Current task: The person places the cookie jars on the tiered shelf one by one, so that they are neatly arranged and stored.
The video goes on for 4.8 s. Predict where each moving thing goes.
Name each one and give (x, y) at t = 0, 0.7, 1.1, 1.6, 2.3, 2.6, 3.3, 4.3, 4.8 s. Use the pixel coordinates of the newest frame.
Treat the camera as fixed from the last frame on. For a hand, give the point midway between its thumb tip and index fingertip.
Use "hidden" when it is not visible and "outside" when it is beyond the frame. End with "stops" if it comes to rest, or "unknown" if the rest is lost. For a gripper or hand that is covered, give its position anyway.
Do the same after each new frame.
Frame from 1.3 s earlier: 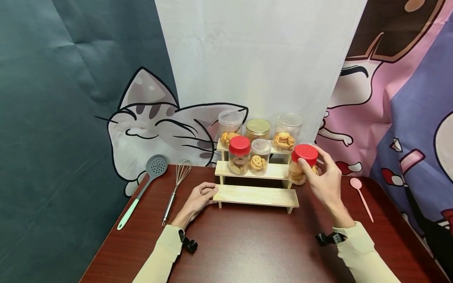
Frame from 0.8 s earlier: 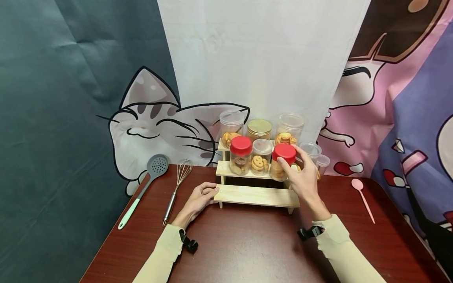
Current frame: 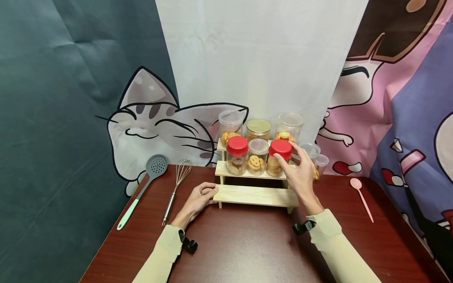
tall clear cookie jar: (308, 156) (308, 156) (308, 156) (308, 156) (305, 163) (304, 163) (314, 172) (273, 178) (253, 176)
right hand: (283, 149) (286, 153) (305, 160) (318, 152) (311, 151) (312, 151) (326, 158) (281, 163) (259, 163)

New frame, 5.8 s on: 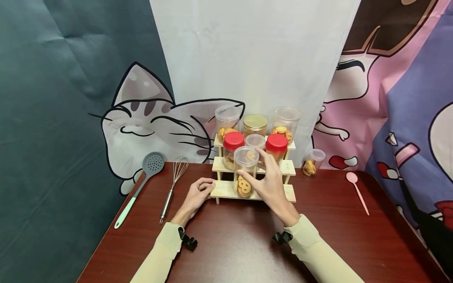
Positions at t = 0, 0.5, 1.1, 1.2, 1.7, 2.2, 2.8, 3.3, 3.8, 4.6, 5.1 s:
small clear cookie jar: (314, 162) (314, 162) (314, 162) (314, 162) (314, 162) (313, 163) (313, 162) (310, 163) (306, 170) (274, 178) (267, 180)
right hand: (248, 161) (251, 165) (297, 163) (304, 162) (326, 153) (321, 154) (317, 156) (315, 156) (311, 162) (275, 171) (268, 173)

